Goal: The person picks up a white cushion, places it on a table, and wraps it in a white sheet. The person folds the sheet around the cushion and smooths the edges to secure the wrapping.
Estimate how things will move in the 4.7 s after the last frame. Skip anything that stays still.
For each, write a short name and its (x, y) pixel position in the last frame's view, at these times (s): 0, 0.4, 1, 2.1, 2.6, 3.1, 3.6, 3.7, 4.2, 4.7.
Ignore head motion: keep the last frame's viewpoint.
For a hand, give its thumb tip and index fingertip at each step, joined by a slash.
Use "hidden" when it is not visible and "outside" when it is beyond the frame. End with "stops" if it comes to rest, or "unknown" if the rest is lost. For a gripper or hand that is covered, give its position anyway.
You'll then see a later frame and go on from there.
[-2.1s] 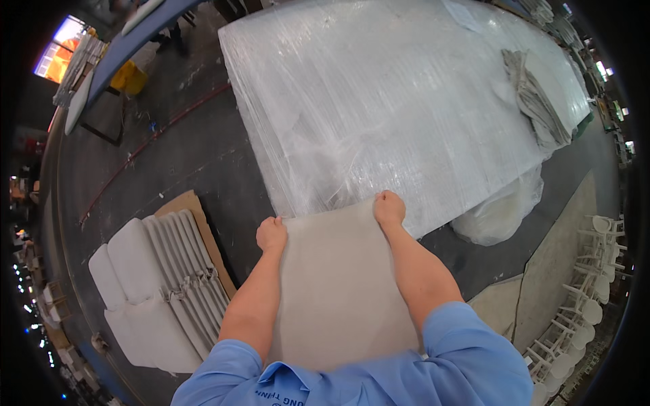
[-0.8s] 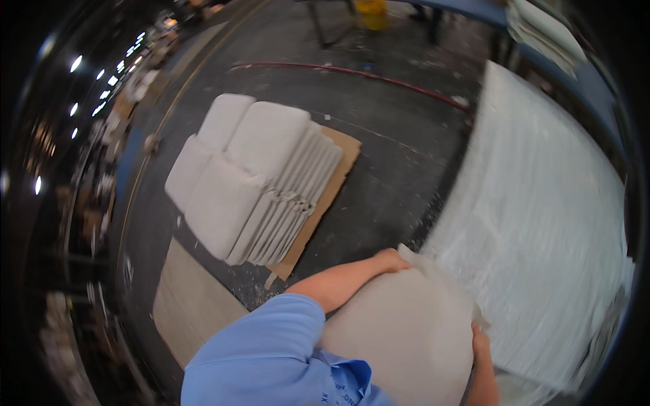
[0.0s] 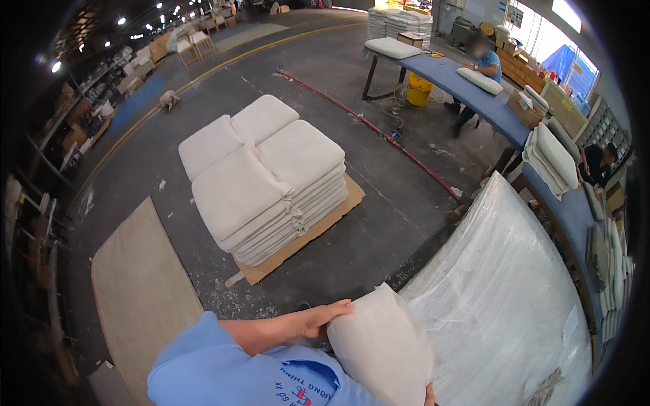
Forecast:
light grey fabric-covered cushion: (384, 347) (374, 338) (397, 259) (372, 77) (318, 87) (257, 92) (258, 107) (258, 107) (258, 111) (256, 113)
left hand: (357, 306)/(358, 305) (363, 270)/(376, 272) (393, 193)/(402, 204) (353, 94)/(346, 104) (310, 115)/(309, 130) (298, 108)/(291, 123) (283, 130)/(285, 144) (275, 129)/(278, 140) (276, 130)/(277, 142) (334, 110)/(332, 116)
right hand: (426, 370)/(414, 373) (427, 381)/(413, 377) (444, 315)/(429, 313) (431, 97)/(427, 99) (342, 85)/(341, 89) (260, 80)/(254, 80) (262, 94)/(261, 94) (257, 96)/(256, 95) (263, 102)/(260, 100) (288, 116)/(276, 111)

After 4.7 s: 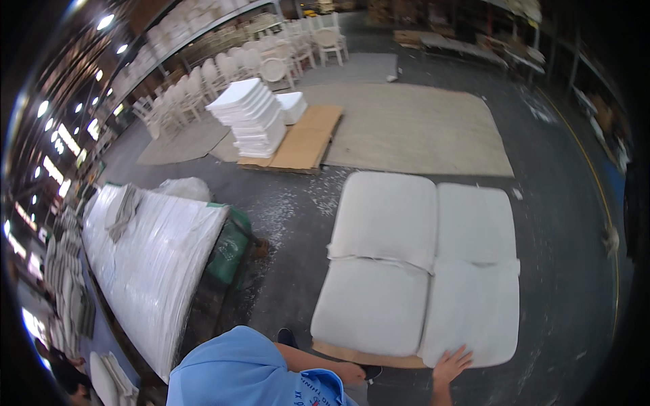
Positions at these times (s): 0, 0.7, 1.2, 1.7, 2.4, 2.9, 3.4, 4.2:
white foam cushion pad: (235, 94) (235, 94) (235, 94) (235, 94) (235, 94) (232, 99) (237, 99) (193, 126)
left hand: (365, 388)/(368, 383) (227, 272)/(231, 274) (245, 216)/(249, 221) (231, 176)/(234, 181) (212, 145)/(215, 149) (227, 114)/(229, 121) (231, 110)/(235, 116) (193, 140)/(193, 149)
right hand: (447, 352)/(468, 343) (316, 315)/(335, 316) (316, 245)/(328, 250) (309, 148)/(314, 153) (284, 119)/(288, 123) (249, 81)/(255, 79) (249, 84)/(257, 85) (201, 106)/(199, 106)

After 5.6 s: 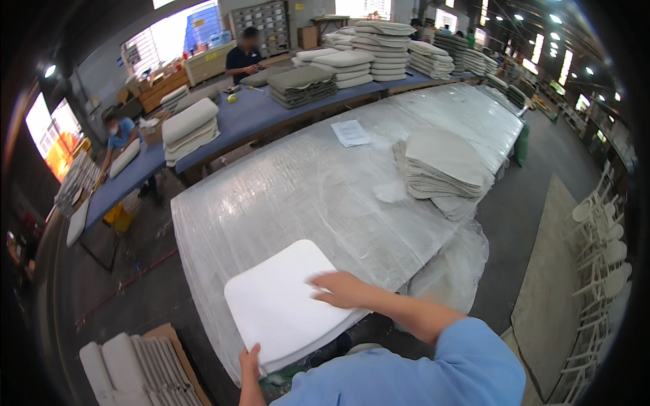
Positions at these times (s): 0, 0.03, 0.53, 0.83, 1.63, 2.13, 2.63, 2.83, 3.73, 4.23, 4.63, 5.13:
wad of white fiber batting: (389, 192) (389, 192) (389, 192) (389, 192) (338, 243) (306, 307) (296, 328) (293, 329) (300, 338) (301, 322) (299, 319) (302, 315)
left hand: (260, 342)/(255, 336) (259, 342)/(255, 336) (242, 326)/(232, 319) (283, 319)/(276, 319) (334, 249)/(330, 256) (296, 309)/(298, 304) (290, 329)/(277, 306) (294, 326)/(289, 323) (296, 320)/(295, 326) (287, 316)/(287, 324) (298, 324)/(298, 320) (303, 318)/(306, 319)
right hand: (314, 302)/(308, 288) (331, 306)/(327, 293) (384, 300)/(385, 293) (374, 229)/(376, 223) (360, 271)/(351, 258) (313, 278)/(308, 269) (294, 323)/(295, 322) (290, 316)/(289, 312) (290, 312)/(298, 314) (298, 293)/(300, 296) (295, 304)/(295, 304) (299, 308)/(300, 310)

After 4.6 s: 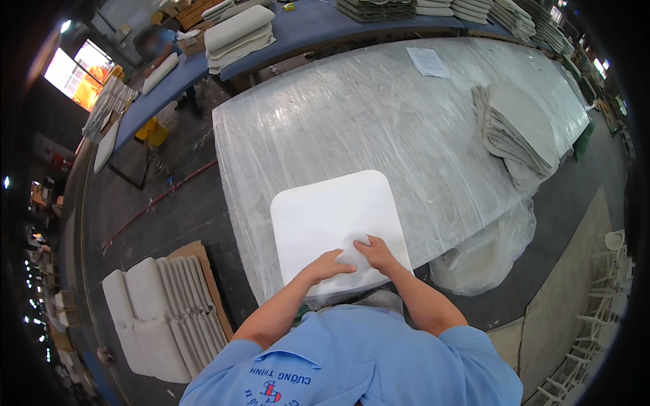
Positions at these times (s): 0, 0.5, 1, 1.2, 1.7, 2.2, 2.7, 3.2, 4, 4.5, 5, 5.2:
wad of white fiber batting: (351, 256) (356, 251) (356, 247) (336, 281) (356, 235) (365, 200) (371, 203) (367, 202) (374, 206) (375, 209) (364, 202) (376, 205)
left hand: (354, 266)/(353, 259) (361, 260)/(362, 260) (366, 260)/(364, 265) (350, 277)/(353, 263) (349, 214)/(351, 218) (346, 198)/(345, 196) (372, 178)/(375, 181) (367, 180)/(371, 183) (378, 175)/(382, 186) (379, 190)/(382, 200) (359, 189)/(356, 201) (375, 183)/(376, 189)
right hand: (356, 241)/(354, 240) (357, 245)/(357, 247) (374, 230)/(380, 234) (390, 216)/(392, 221) (372, 228)/(372, 232) (384, 188)/(387, 191) (384, 193)/(389, 195) (384, 182)/(381, 185) (387, 191)/(386, 198) (429, 187)/(424, 189) (396, 167)/(391, 169) (400, 189)/(399, 194)

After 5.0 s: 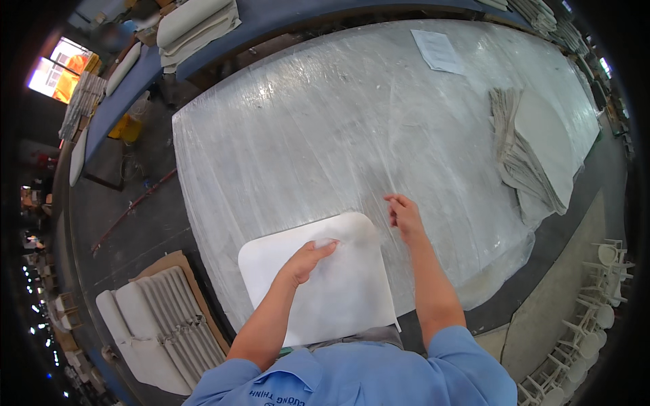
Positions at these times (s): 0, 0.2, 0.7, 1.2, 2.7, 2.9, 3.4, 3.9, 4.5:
wad of white fiber batting: (345, 246) (360, 244) (351, 245) (335, 272) (316, 321) (316, 319) (304, 330) (322, 305) (316, 313)
left hand: (338, 244)/(335, 245) (358, 230)/(360, 231) (344, 221)/(353, 223) (328, 270)/(331, 253) (308, 315)/(315, 314) (311, 313)/(314, 317) (311, 319)/(313, 325) (299, 317)/(307, 321) (320, 319)/(323, 313)
right hand: (387, 203)/(381, 205) (390, 226)/(388, 231) (377, 238)/(379, 240) (344, 259)/(342, 260) (321, 300)/(317, 300) (323, 296)/(323, 302) (299, 310)/(306, 312) (344, 267)/(348, 274) (307, 292)/(308, 293)

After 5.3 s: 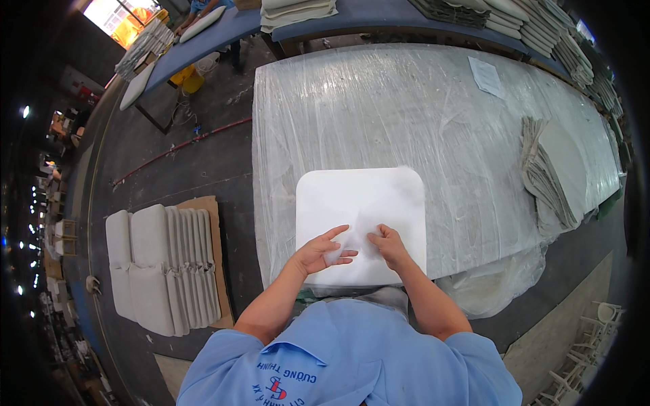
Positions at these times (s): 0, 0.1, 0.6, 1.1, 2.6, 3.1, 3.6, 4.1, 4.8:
wad of white fiber batting: (353, 242) (355, 242) (363, 236) (351, 228) (312, 181) (315, 180) (314, 183) (313, 179) (309, 182)
left hand: (338, 240)/(349, 227) (336, 242)/(349, 228) (351, 241)/(352, 223) (344, 226)/(344, 211) (329, 192)/(328, 175) (331, 178)/(329, 168) (307, 180)/(305, 174) (341, 178)/(334, 163) (417, 193)/(416, 175)
right hand: (369, 232)/(367, 231) (377, 226)/(374, 225) (381, 236)/(377, 230) (361, 224)/(361, 230) (348, 226)/(354, 220) (351, 230)/(361, 232) (350, 227)/(360, 231) (347, 226)/(355, 229) (366, 244)/(365, 234)

